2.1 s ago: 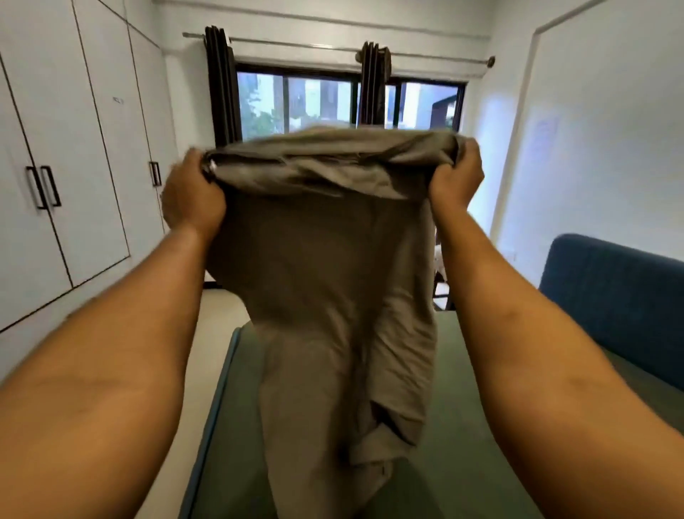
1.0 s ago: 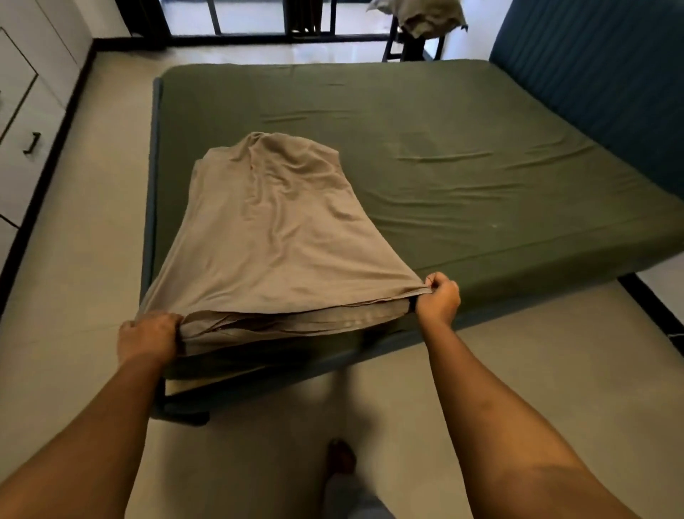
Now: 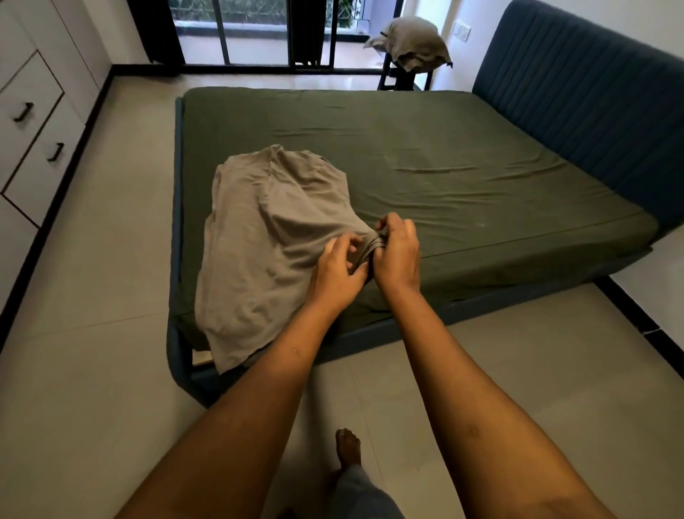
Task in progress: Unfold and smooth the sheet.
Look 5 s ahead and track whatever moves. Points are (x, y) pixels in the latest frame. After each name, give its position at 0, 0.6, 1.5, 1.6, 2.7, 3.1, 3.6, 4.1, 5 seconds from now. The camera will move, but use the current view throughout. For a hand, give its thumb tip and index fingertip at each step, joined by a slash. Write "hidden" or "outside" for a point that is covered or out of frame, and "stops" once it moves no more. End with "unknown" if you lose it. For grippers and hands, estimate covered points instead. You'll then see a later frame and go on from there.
beige sheet: (273, 246) (266, 234) (261, 234) (262, 235) (239, 191) (236, 190) (293, 184) (316, 156) (276, 41)
left hand: (364, 265)/(361, 243) (333, 246)/(339, 241) (345, 236)/(350, 233) (347, 237)/(351, 235) (220, 251)/(215, 220) (205, 239)/(211, 225) (249, 142)/(251, 121) (306, 87)/(297, 64) outside
right hand: (385, 239)/(379, 228) (371, 242)/(371, 237) (364, 237)/(364, 222) (359, 234)/(357, 229) (347, 149)/(310, 148) (327, 161)/(301, 165) (355, 179)/(359, 168) (319, 90)/(307, 68) outside

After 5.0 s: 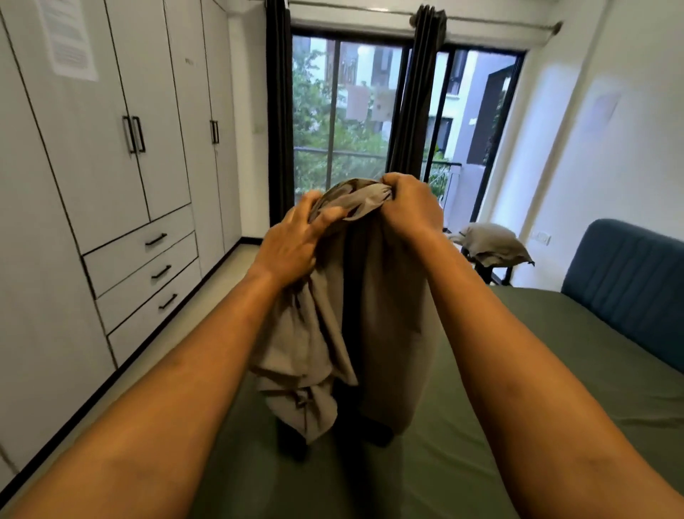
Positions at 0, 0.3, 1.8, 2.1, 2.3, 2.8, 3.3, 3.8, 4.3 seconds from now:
beige sheet: (347, 310) (332, 277) (344, 284) (336, 318) (331, 334) (320, 368) (340, 219) (332, 283) (326, 335)
left hand: (316, 245)/(341, 205) (277, 226)/(281, 217) (284, 209)/(291, 215) (301, 268)/(306, 228) unknown
right hand: (378, 193)/(370, 188) (391, 161)/(382, 165) (396, 191)/(406, 191) (395, 282)/(406, 264) unknown

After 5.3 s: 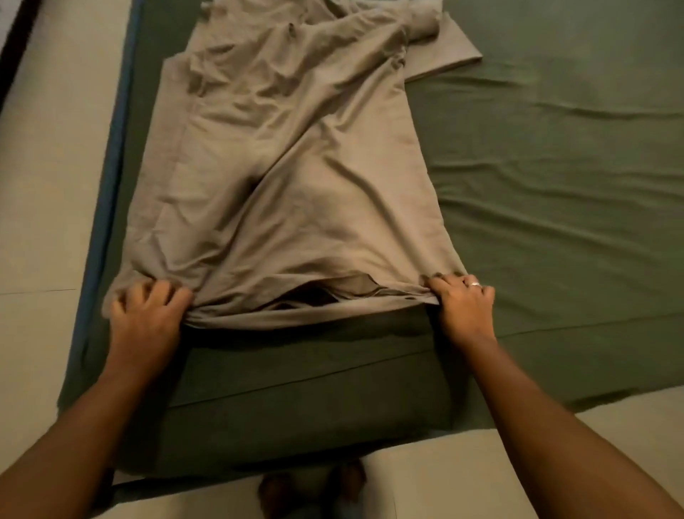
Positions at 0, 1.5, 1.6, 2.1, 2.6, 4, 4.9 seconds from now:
beige sheet: (289, 171) (301, 272) (303, 271) (294, 265) (283, 260) (244, 220) (267, 67)
left hand: (172, 316)/(176, 297) (404, 456)/(407, 443) (334, 392)/(333, 387) (130, 396)/(111, 391) (137, 402)/(141, 399) (43, 365)/(14, 362) (144, 10)/(138, 13)
right hand: (434, 299)/(424, 280) (521, 388)/(534, 352) (462, 370)/(474, 325) (149, 404)/(155, 362) (164, 412)/(155, 400) (109, 257)/(136, 218) (199, 14)/(211, 19)

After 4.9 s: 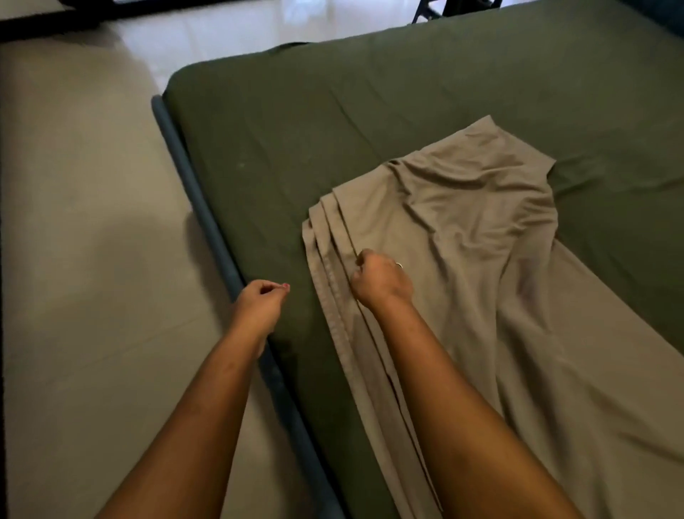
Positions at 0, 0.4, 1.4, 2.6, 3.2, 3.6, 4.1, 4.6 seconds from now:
beige sheet: (492, 321) (465, 272) (506, 321) (592, 398) (535, 312) (356, 160) (309, 174) (380, 154)
left hand: (286, 281)/(286, 291) (330, 187)/(319, 213) (462, 260)/(468, 260) (518, 295)/(519, 270) (418, 228)/(444, 218) (225, 98)/(246, 84) (254, 124)/(246, 118) (285, 149)/(300, 143)
right hand: (357, 267)/(358, 260) (354, 182)/(356, 179) (499, 231)/(508, 228) (529, 280)/(534, 284) (463, 197)/(479, 198) (271, 89)/(278, 91) (297, 94)/(297, 94) (336, 125)/(347, 125)

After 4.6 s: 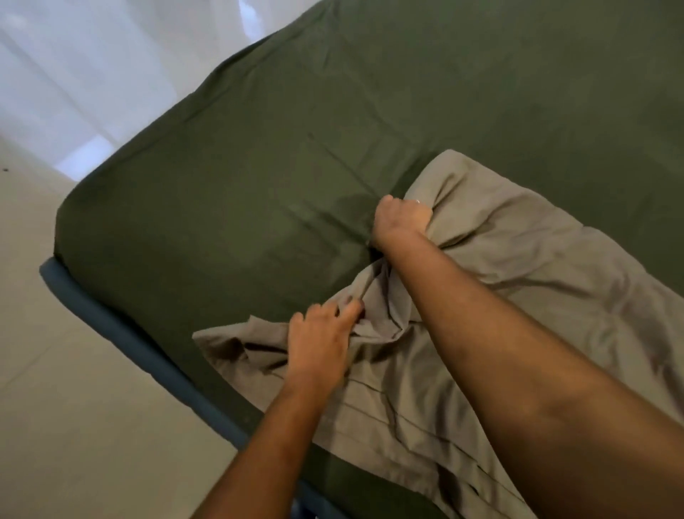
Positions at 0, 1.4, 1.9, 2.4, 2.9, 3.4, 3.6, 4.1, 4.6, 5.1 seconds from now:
beige sheet: (502, 300) (334, 298) (287, 264) (297, 257) (283, 242) (268, 229) (269, 236) (282, 238) (276, 228) (274, 204)
left hand: (346, 317)/(360, 293) (172, 234)/(182, 231) (136, 162)/(141, 167) (117, 149)/(109, 167) (114, 167)/(94, 177) (64, 167)/(34, 182) (92, 158)/(89, 140) (231, 120)/(225, 78) (225, 133)/(220, 102) (123, 217)/(85, 192)
right hand: (381, 223)/(388, 209) (316, 89)/(322, 95) (280, 49)/(281, 55) (257, 71)/(261, 53) (223, 82)/(223, 72) (229, 64)/(223, 59) (252, 52)/(245, 47) (279, 30)/(277, 29) (278, 18)/(280, 14) (138, 214)/(148, 178)

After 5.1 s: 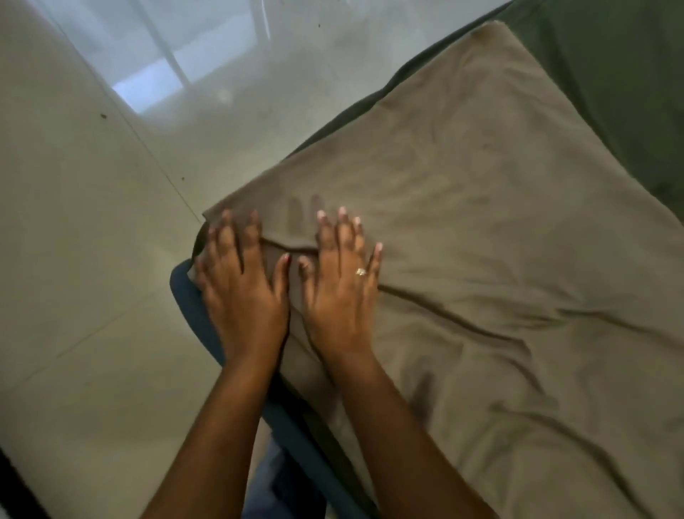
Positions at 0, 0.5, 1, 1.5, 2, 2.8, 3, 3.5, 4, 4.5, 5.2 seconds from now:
beige sheet: (481, 289) (562, 409) (580, 435) (595, 471) (570, 466) (594, 468) (602, 453) (597, 419) (560, 392) (484, 322) (467, 271)
left hand: (284, 254)/(248, 216) (361, 426)/(344, 404) (335, 406)/(339, 415) (417, 458)/(403, 442) (499, 513)/(496, 491) outside (430, 450)/(429, 449) (357, 410)/(366, 420) (495, 305)/(488, 270) (515, 181)/(512, 133) (458, 96)/(436, 52)
right hand: (306, 258)/(324, 215) (383, 435)/(390, 404) (364, 456)/(364, 441) (438, 499)/(438, 465) outside/(509, 512) outside (493, 472)/(487, 468) (458, 408)/(445, 351) (559, 222)/(558, 198) (564, 140)/(585, 136) (535, 26)/(531, 32)

